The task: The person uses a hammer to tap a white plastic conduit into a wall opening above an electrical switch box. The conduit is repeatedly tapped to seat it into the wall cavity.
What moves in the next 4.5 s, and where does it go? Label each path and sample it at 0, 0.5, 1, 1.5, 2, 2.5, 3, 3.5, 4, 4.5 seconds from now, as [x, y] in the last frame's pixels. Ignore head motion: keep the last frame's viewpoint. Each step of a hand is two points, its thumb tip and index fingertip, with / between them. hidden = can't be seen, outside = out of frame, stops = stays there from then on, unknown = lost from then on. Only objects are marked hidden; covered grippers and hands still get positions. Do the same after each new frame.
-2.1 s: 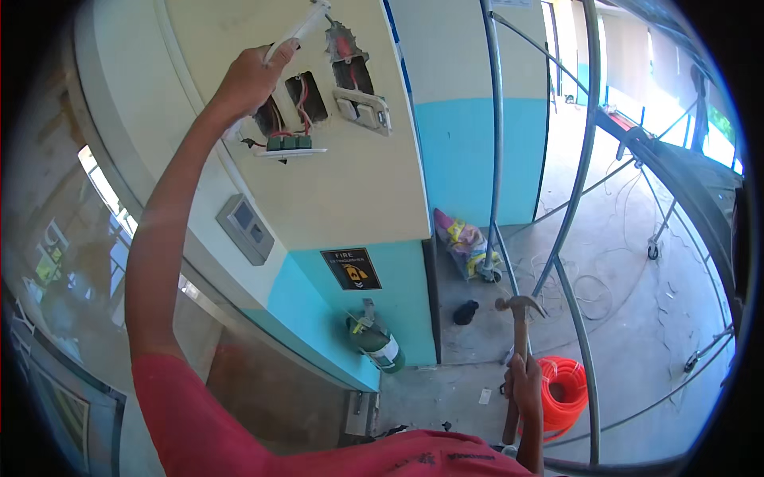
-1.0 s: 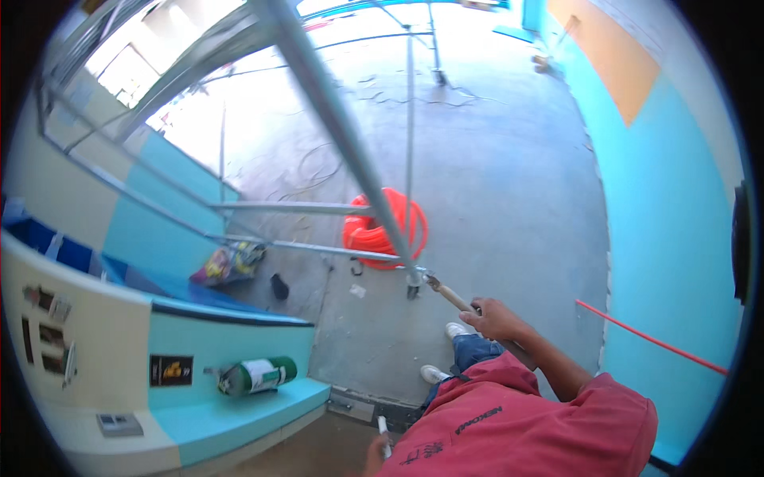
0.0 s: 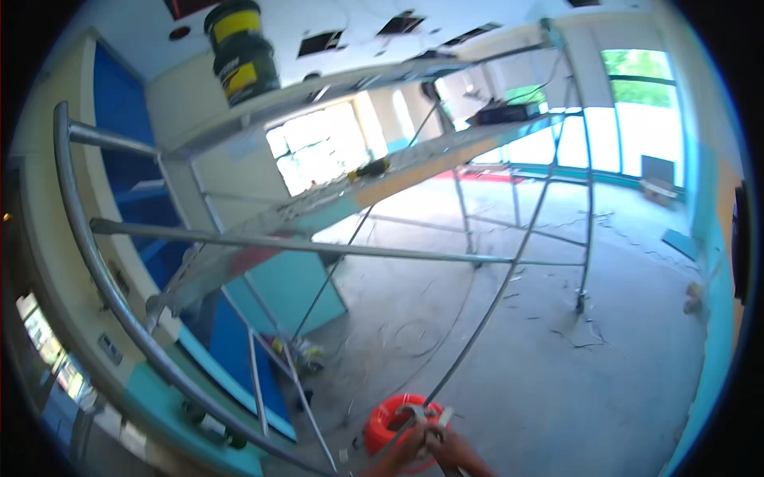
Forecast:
left hand: [459, 389]/[471, 403] [432, 398]/[445, 409] [409, 412]/[422, 421] [395, 428]/[407, 435] [381, 446]/[393, 450] [372, 462]/[383, 464] [365, 475]/[375, 476] outside outside outside
right hand: [428, 437]/[433, 430] [568, 374]/[571, 366] [619, 374]/[635, 358] [597, 348]/[612, 353] [530, 347]/[547, 346] [497, 350]/[511, 341] [506, 334]/[518, 331] [510, 332]/[515, 330] [505, 284]/[512, 279] [368, 105]/[361, 83]

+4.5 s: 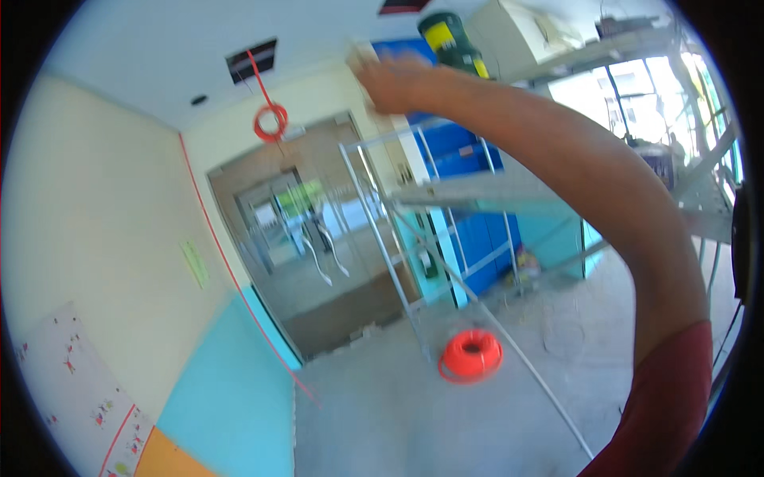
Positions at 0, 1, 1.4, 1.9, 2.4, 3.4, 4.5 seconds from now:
left hand: outside outside outside outside outside [337, 474]/[346, 472] [306, 465]/[315, 464]
right hand: [376, 105]/[368, 83] [535, 269]/[538, 246] [573, 312]/[582, 290] [570, 308]/[581, 292] [571, 306]/[582, 290] [571, 307]/[580, 292] [570, 295]/[572, 293]

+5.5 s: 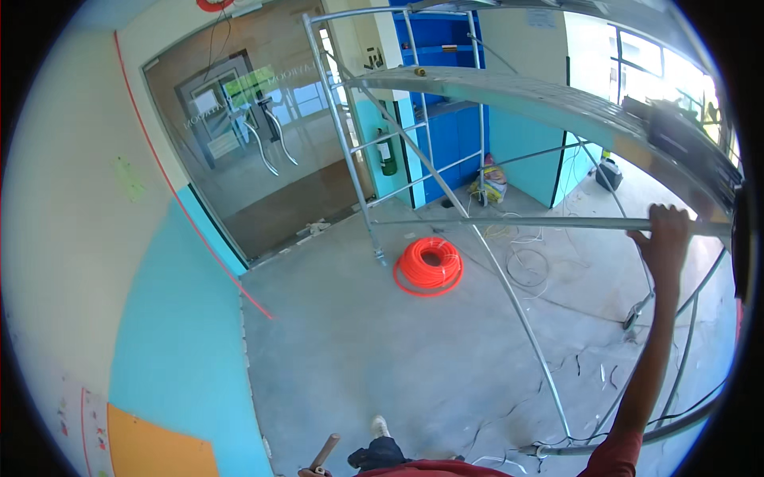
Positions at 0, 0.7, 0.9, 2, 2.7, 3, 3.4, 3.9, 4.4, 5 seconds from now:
claw hammer with wooden handle: [320, 459] [320, 349] [325, 319] [338, 165] [367, 136] [373, 131] [384, 129] [390, 73] [393, 57] [387, 52]
short white plastic conduit: hidden [317, 355] [321, 325] [338, 165] [364, 75] [381, 48] stops
left hand: [299, 458]/[309, 459] [310, 343]/[312, 346] [318, 312]/[319, 314] [338, 162]/[341, 167] [361, 80]/[365, 78] [379, 52]/[382, 48] stops
right hand: [636, 232]/[652, 214] [424, 279]/[430, 269] [372, 266]/[380, 262] [329, 167]/[337, 169] [361, 135]/[368, 139] [365, 131]/[372, 135] [378, 128]/[384, 132] [384, 79]/[391, 76] [390, 59]/[396, 59] [385, 55]/[391, 57]

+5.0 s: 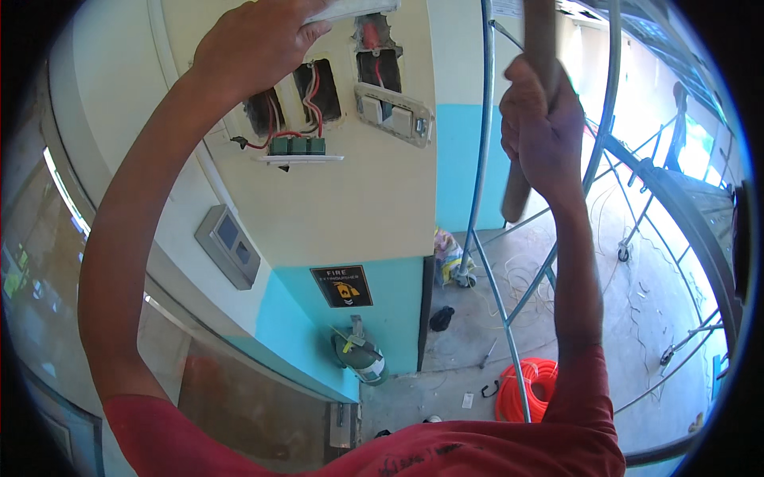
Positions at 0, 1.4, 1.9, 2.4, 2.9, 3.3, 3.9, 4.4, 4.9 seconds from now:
claw hammer with wooden handle: [540, 60] [525, 102] [480, 61] [502, 48] [545, 22] [545, 63] [572, 117] [537, 81] [489, 74]
short white plastic conduit: [346, 8] [326, 17] [332, 23] [327, 13] [332, 11] [333, 15] [316, 20] [337, 30] [345, 26]
left hand: [311, 25]/outside [315, 34]/[303, 11] [320, 42]/[309, 21] [328, 25]/[310, 5] [332, 22]/[312, 1] [330, 30]/[315, 12] [312, 42]/[296, 30] [320, 52]/[313, 23] [322, 43]/[313, 15]
right hand: [497, 71]/[497, 85] [515, 121]/[504, 121] [462, 76]/[469, 78] [476, 44]/[480, 65] outside/[506, 10] [513, 50]/[520, 82] [566, 136]/[558, 156] [494, 106]/[507, 98] [473, 85]/[480, 91]

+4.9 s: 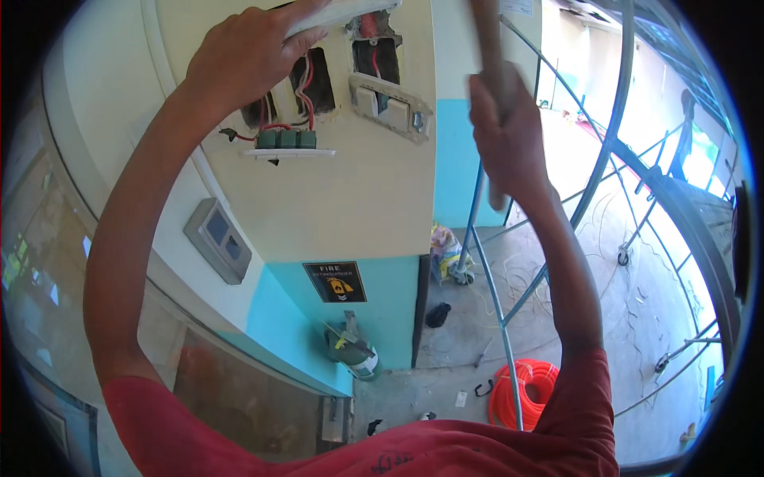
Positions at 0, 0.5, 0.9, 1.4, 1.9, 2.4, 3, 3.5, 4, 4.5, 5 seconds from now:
claw hammer with wooden handle: [492, 66] [558, 74] [546, 60] [568, 16] [567, 11] [608, 144] [574, 62] [501, 28] [493, 39] [497, 20] [537, 70]
short white plastic conduit: [338, 12] outside [321, 7] outside outside [313, 29] outside [319, 7] [321, 14] [319, 17] outside
left hand: [312, 31]/[305, 1] [304, 4]/outside [313, 25]/[296, 4] [321, 13]/outside [322, 11]/outside [302, 51]/[287, 23] [300, 22]/[284, 0] [300, 33]/[297, 4] [303, 39]/[304, 5] [300, 40]/[302, 6] [299, 17]/outside
right hand: [474, 76]/[482, 84] [534, 77]/[528, 103] [515, 84]/[520, 90] outside outside [594, 163]/[586, 181] [543, 81]/[541, 82] [465, 34]/[485, 44] [463, 51]/[489, 53] [457, 31]/[485, 36] [504, 70]/[524, 97]

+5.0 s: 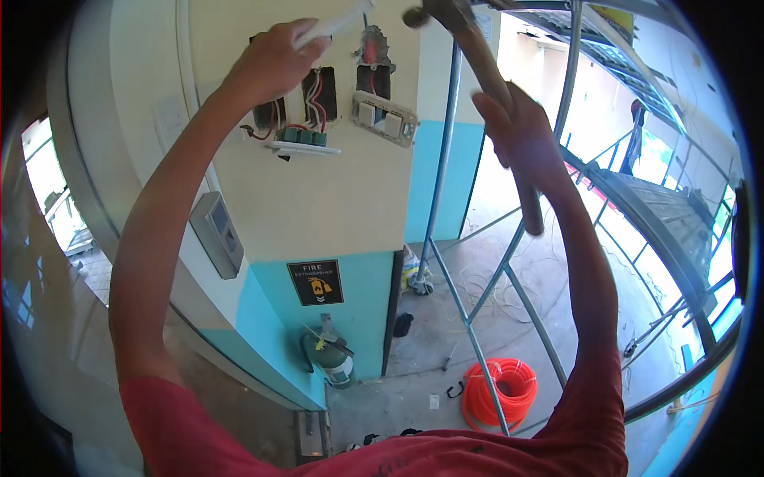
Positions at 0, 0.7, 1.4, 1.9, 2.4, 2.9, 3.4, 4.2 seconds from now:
claw hammer with wooden handle: [498, 95] [524, 308] [510, 324] [515, 228] [466, 85] [478, 90] [456, 84] [461, 72]
short white plastic conduit: [332, 24] [333, 31] [329, 36] [341, 29] [366, 28] [356, 36] [334, 38] [343, 44]
left hand: [324, 39]/[310, 19] [331, 46]/[317, 29] [328, 52]/[310, 34] [331, 45]/[322, 22] [345, 42]/[348, 12] [332, 48]/[344, 20] [322, 54]/[330, 25] [324, 58]/[332, 28]
right hand: [476, 96]/[487, 114] [517, 314]/[517, 322] [507, 322]/[504, 333] [506, 247]/[498, 243] [459, 79]/[469, 87] [461, 89]/[469, 103] [443, 93]/[458, 102] [443, 68]/[462, 88]

